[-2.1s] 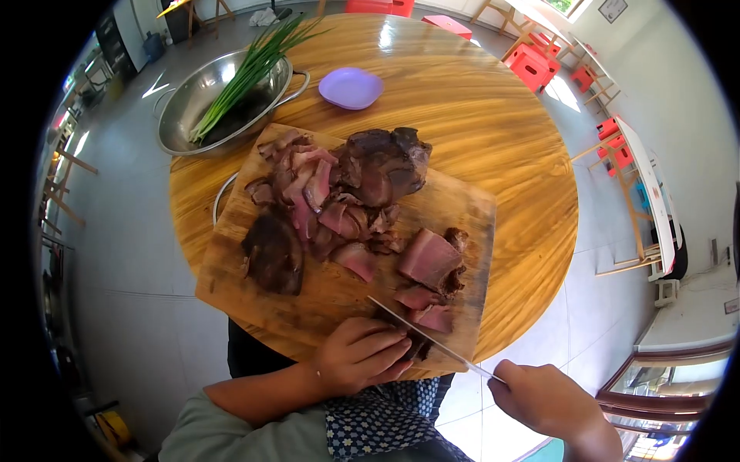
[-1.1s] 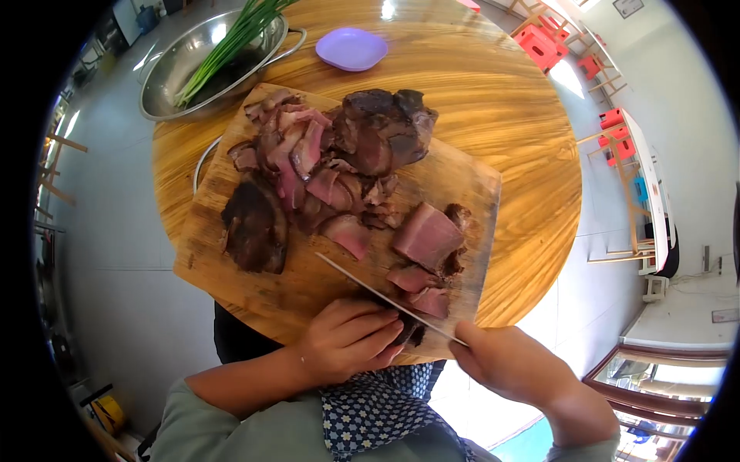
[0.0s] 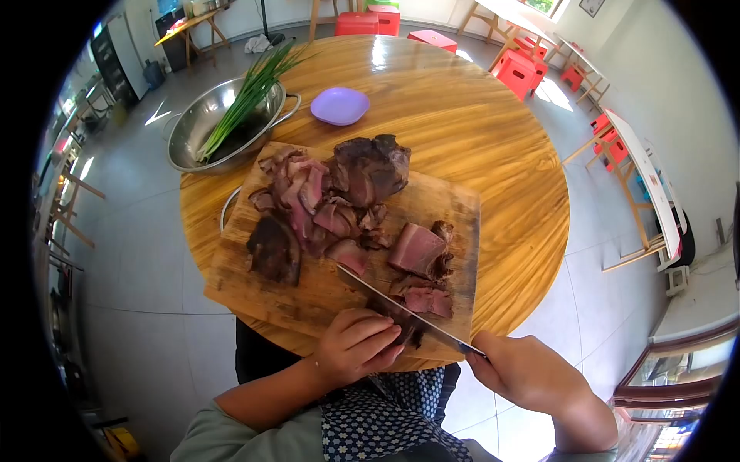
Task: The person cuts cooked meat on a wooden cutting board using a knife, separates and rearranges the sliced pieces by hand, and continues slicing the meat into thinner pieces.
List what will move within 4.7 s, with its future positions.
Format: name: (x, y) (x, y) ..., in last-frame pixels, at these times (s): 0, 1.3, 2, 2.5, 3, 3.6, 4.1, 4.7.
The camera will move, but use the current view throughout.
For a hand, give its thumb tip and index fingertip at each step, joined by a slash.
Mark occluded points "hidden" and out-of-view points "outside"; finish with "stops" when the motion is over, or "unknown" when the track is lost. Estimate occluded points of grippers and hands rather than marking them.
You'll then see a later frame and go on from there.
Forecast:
steel cleaver with wooden handle: (407, 315) (395, 311) (394, 311) (421, 248) (418, 310) (402, 336) (418, 342) (409, 323)
right hand: (467, 362)/(482, 358) (452, 344)/(466, 339) (446, 342)/(454, 335) (466, 300)/(464, 298) (479, 360)/(491, 358) (469, 383)/(481, 377) (495, 382)/(492, 365) (468, 359)/(486, 354)

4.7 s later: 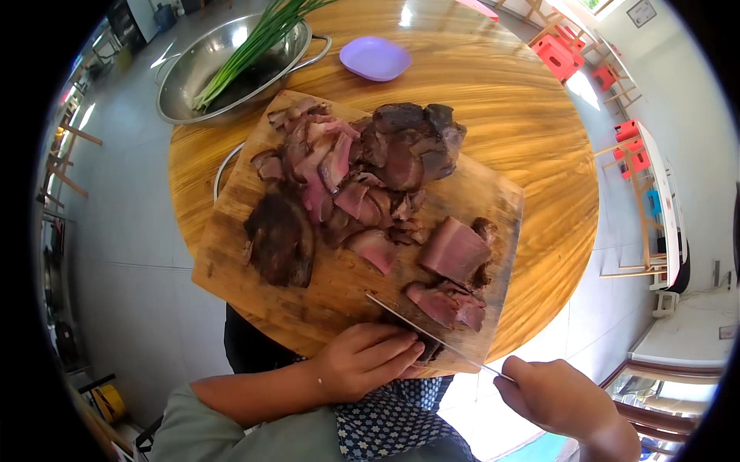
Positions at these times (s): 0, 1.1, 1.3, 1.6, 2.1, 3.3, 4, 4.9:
steel cleaver with wooden handle: (437, 340) (384, 313) (393, 309) (481, 268) (530, 310) (465, 354) (469, 352) (423, 299)
small dark-crusted meat chunk: (419, 342) (417, 348) (420, 353) (416, 354) (414, 350) (418, 363) (446, 359) (419, 367)
handful of pink meat slices: (446, 305) (446, 305) (446, 305) (446, 305) (452, 313) (465, 320) stops
left hand: (409, 365)/(419, 349) (395, 364)/(412, 351) (408, 378)/(419, 358) (424, 371)/(425, 358) (431, 324)/(449, 307) (413, 365)/(430, 354) (399, 373)/(424, 355) (396, 365)/(409, 353)
right hand: (497, 390)/(513, 384) (434, 363)/(447, 353) (447, 345)/(456, 336) (506, 340)/(498, 322) (512, 373)/(511, 370) (494, 404)/(502, 397) (512, 409)/(520, 395) (474, 353)/(486, 345)

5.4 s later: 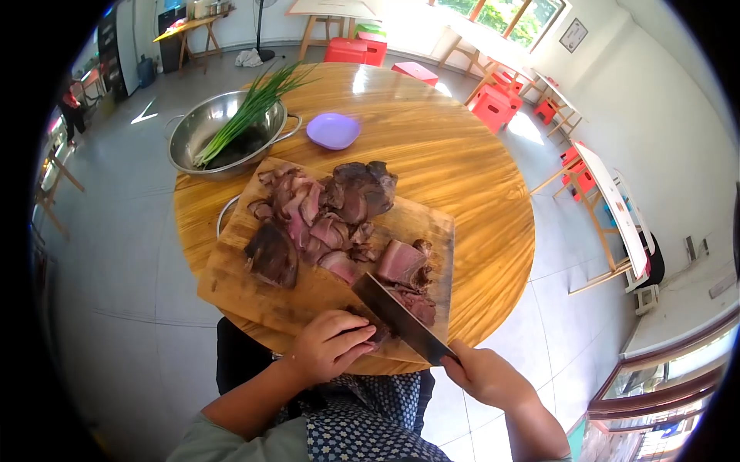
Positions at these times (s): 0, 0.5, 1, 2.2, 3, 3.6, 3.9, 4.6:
steel cleaver with wooden handle: (402, 320) (443, 272) (492, 312) (477, 319) (410, 330) (357, 292) (458, 299) (485, 308)
small dark-crusted meat chunk: (372, 328) (414, 359) (459, 363) (459, 363) (459, 363) (459, 363) (459, 363) (364, 318)
handful of pink meat slices: (416, 306) (416, 306) (417, 306) (370, 229) (369, 233) (349, 189) (327, 193) (323, 206)
left hand: (369, 351)/(372, 332) (374, 344)/(380, 328) (390, 313)/(437, 304) (362, 245)/(368, 220) (362, 246)/(358, 221) (343, 194)/(345, 170) (315, 195)/(324, 173) (353, 324)/(339, 293)
right hand: (443, 362)/(451, 360) (466, 330)/(465, 336) (488, 361)/(482, 362) (474, 366)/(470, 366) (436, 371)/(421, 360) (360, 329)/(357, 323) (460, 345)/(455, 329) (483, 348)/(478, 338)

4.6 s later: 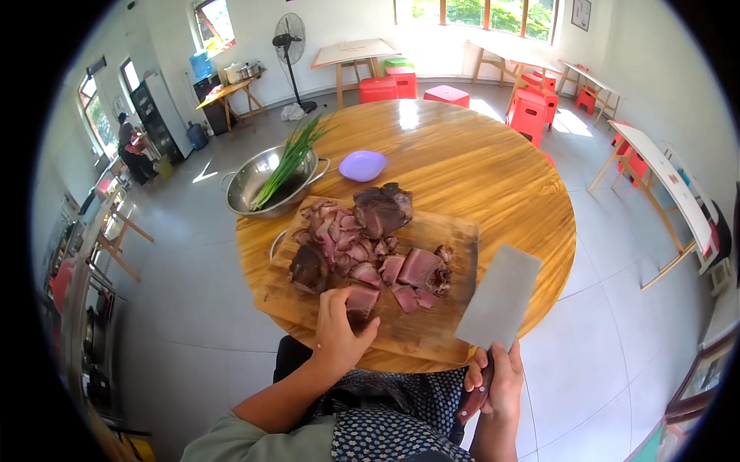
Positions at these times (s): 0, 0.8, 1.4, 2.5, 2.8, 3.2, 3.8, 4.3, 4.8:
steel cleaver with wooden handle: (498, 301) (526, 305) (534, 308) (534, 313) (525, 311) (524, 311) (522, 307) (514, 300) (487, 292)
small dark-crusted meat chunk: (361, 305) (416, 324) (416, 324) (416, 324) (416, 324) (416, 324) (416, 324) (416, 324) (406, 322)
squarish pink meat block: (421, 269) (430, 274) (433, 232) stops
small bunch of meat slices: (413, 298) (413, 298) (413, 298) (381, 268) (396, 270) (356, 236) (346, 238) (352, 243) (352, 243)
left hand: (371, 321)/(354, 292) (415, 285)/(430, 262) (430, 256)/(435, 212) (371, 266)/(381, 244) (390, 279)/(397, 265) (356, 241)/(357, 227) (335, 220)/(336, 208) (405, 342)/(414, 304) (390, 346)/(395, 320)
right hand: (498, 343)/(495, 333) (519, 349)/(518, 340) (526, 349)/(525, 341) (528, 355)/(527, 349) (520, 356)/(517, 347) (520, 353)/(518, 347) (521, 352)/(519, 342) (513, 348)/(512, 338) (510, 352)/(519, 348)

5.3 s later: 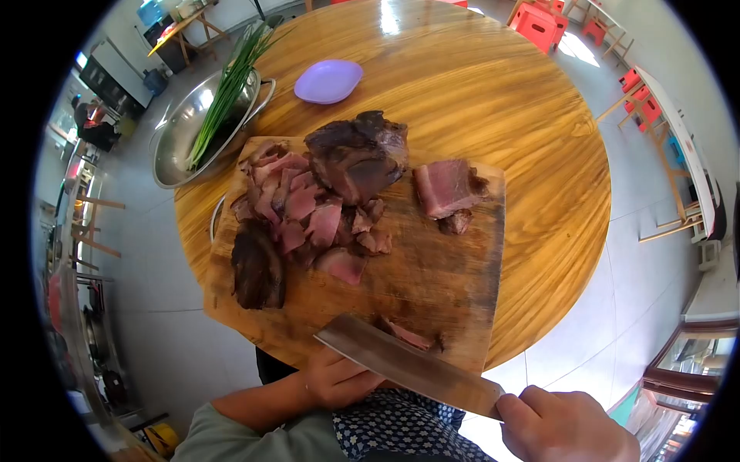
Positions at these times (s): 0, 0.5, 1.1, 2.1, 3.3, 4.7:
steel cleaver with wooden handle: (410, 368) (406, 368) (407, 365) (431, 360) (390, 339) (425, 347)
left hand: (373, 371)/(382, 370) (363, 388)/(378, 380) (370, 381)/(385, 375) (389, 372)/(399, 357) (384, 373)/(398, 356) (390, 377)/(405, 365)
right hand: (520, 431)/(507, 398) (509, 433)/(500, 409) (500, 427)/(505, 415) (509, 417)/(522, 410) (459, 396)/(475, 385) (490, 412)/(506, 403)

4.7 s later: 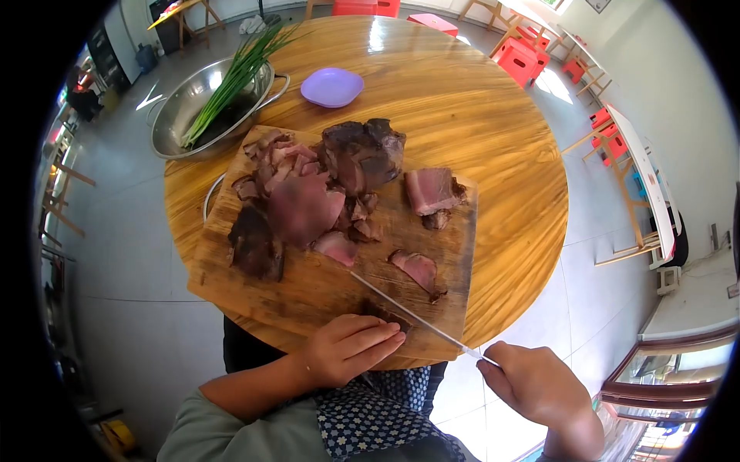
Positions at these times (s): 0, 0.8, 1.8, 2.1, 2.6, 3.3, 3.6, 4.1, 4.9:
steel cleaver with wooden handle: (416, 318) (417, 342) (378, 324) (389, 326) (369, 277) (402, 327) (397, 341) (403, 340) (395, 337)
left hand: (380, 351)/(398, 336) (381, 349)/(393, 336) (371, 354)/(388, 340) (375, 348)/(390, 337) (381, 348)/(396, 335) (378, 349)/(396, 334) (376, 352)/(387, 343) stops
right hand: (478, 373)/(490, 367) (489, 385)/(502, 383) (453, 364)/(462, 351) (457, 366)/(465, 355) (434, 320)/(442, 312) (466, 376)/(481, 371) (479, 389)/(479, 377) (486, 382)/(482, 369) (477, 374)/(474, 359)

